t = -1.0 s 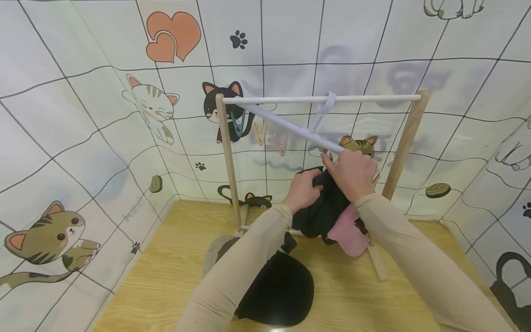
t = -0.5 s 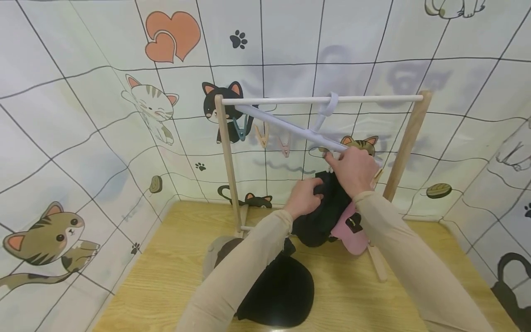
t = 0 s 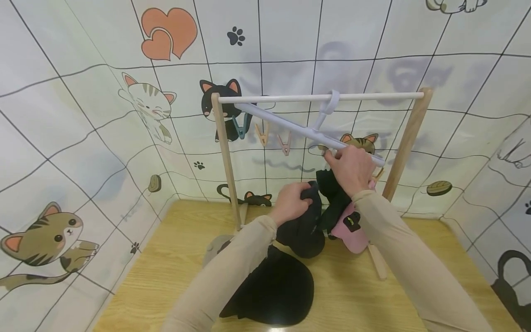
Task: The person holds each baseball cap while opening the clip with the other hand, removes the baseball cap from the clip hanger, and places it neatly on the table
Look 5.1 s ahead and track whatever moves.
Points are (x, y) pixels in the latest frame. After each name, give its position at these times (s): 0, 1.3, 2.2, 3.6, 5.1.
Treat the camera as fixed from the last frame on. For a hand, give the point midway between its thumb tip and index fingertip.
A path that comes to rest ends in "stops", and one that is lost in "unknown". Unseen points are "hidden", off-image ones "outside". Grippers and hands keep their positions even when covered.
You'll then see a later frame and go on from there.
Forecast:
navy baseball cap: (302, 229) (277, 252) (293, 266) (298, 285) (297, 294)
lavender clip hanger: (313, 135) (301, 132) (312, 137) stops
left hand: (316, 195) (287, 219) (290, 228) (272, 262) (297, 219)
right hand: (337, 160) (355, 168) (386, 155) (390, 156) (389, 163)

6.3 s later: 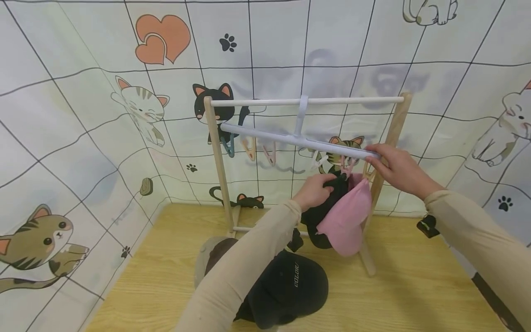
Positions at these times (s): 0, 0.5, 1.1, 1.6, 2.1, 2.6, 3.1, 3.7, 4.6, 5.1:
dark green baseball cap: (322, 212) (326, 216) (326, 220) (325, 222) (320, 225) (317, 239) (313, 237) (307, 250) (296, 275) (295, 274)
lavender clip hanger: (298, 140) (301, 141) (308, 138) (309, 138) (308, 139) (305, 138) (305, 136) (300, 133) stops
left hand: (339, 182) (345, 185) (345, 188) (344, 189) (336, 195) (331, 206) (320, 208) (307, 219) (273, 261) (269, 264)
right hand: (369, 155) (373, 160) (362, 173) (357, 170) (352, 169) (353, 172) (360, 172) (363, 173) (362, 177) (360, 182)

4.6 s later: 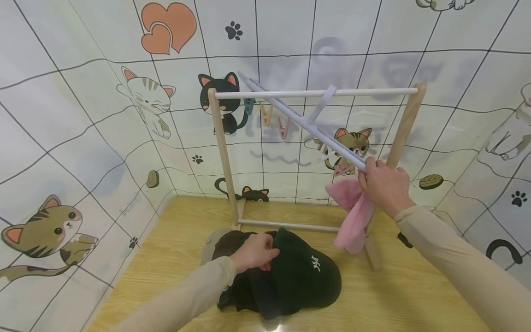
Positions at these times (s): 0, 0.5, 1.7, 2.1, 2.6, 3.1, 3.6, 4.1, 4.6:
dark green baseball cap: (304, 269) (303, 268) (304, 280) stops
pink baseball cap: (353, 213) (353, 213) (353, 213) (337, 227) (334, 234) (339, 239) (339, 240) (333, 237) (329, 241)
lavender clip hanger: (307, 125) (307, 125) (298, 134) (293, 135) (291, 137) (290, 138) stops
left hand: (280, 254) (276, 257) (299, 225) (333, 214) (343, 216) (342, 219) (341, 218) (340, 215) (341, 212)
right hand: (371, 171) (369, 176) (370, 170) (362, 177) (358, 182) (358, 184) (355, 185) (353, 180) (354, 169)

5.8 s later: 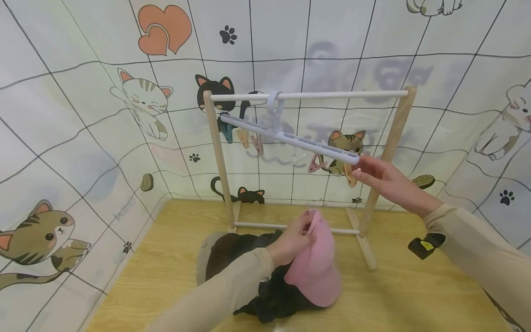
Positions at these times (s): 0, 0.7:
pink baseball cap: (316, 262) (318, 275)
left hand: (321, 232) (305, 259)

